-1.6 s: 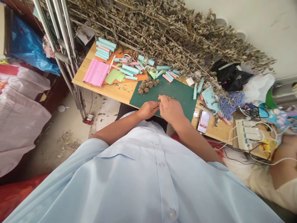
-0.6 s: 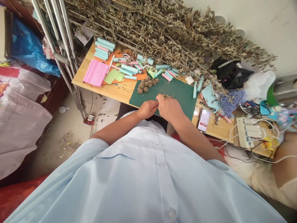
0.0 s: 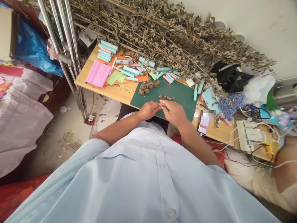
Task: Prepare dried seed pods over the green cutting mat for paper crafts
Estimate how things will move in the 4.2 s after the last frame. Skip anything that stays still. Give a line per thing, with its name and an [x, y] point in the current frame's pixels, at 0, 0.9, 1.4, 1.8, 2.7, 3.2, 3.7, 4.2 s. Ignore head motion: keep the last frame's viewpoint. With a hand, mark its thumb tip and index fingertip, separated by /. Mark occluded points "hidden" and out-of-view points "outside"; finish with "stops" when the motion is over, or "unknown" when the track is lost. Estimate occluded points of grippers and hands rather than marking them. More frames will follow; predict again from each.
small brown dried seed pod: [173, 98] [173, 98] [173, 98] [172, 98] [161, 107] [161, 106] [161, 106] hidden
right hand: [163, 107]/[159, 101] [166, 108]/[162, 100] [161, 108]/[156, 101] [175, 101]/[172, 96] [162, 107]/[160, 106] stops

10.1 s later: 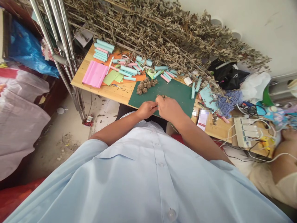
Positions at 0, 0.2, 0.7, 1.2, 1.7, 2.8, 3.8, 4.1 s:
right hand: [161, 106]/[158, 103] [161, 106]/[158, 104] [162, 105]/[160, 99] [162, 112]/[156, 105] [161, 107]/[159, 107] [164, 106]/[162, 105] [175, 103]/[174, 101] [173, 104]/[173, 100]

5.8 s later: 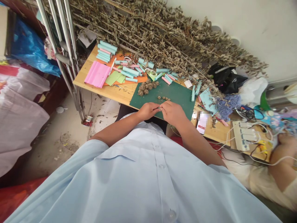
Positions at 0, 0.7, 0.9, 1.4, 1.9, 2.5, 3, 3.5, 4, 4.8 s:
right hand: [162, 109]/[160, 109] [163, 108]/[161, 110] [163, 108]/[161, 109] [163, 107]/[160, 109] [163, 107]/[159, 103] [163, 107]/[158, 104] [161, 110]/[160, 108] [159, 108]/[161, 108] [157, 108]/[162, 106] [160, 108]/[160, 108]

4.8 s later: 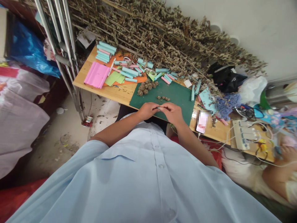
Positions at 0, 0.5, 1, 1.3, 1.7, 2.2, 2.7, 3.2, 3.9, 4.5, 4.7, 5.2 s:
small brown dried seed pod: hidden hidden hidden [176, 105] [176, 105] [176, 105] [176, 105] [176, 105] [176, 105] [174, 106] [166, 106] [159, 108]
right hand: [160, 108]/[160, 108] [157, 108]/[161, 107] [160, 108]/[159, 107] [161, 110]/[157, 109] [164, 109]/[161, 105] [161, 109]/[161, 103] [159, 108]/[159, 108] [161, 112]/[157, 108] [164, 111]/[161, 106] [173, 105]/[174, 104] [165, 107]/[166, 104] [161, 110]/[159, 108]

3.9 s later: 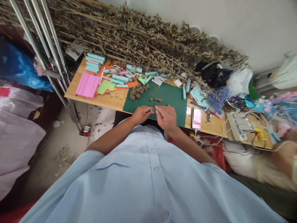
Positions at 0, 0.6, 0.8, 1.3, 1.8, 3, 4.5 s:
small brown dried seed pod: [169, 106] [167, 107] [159, 108] [152, 111] stops
right hand: [158, 112]/[154, 108] [167, 105]/[167, 104] [159, 109]/[159, 105] [154, 112]/[152, 111] [155, 111]/[154, 111] [155, 110]/[153, 111] [157, 112]/[150, 111]

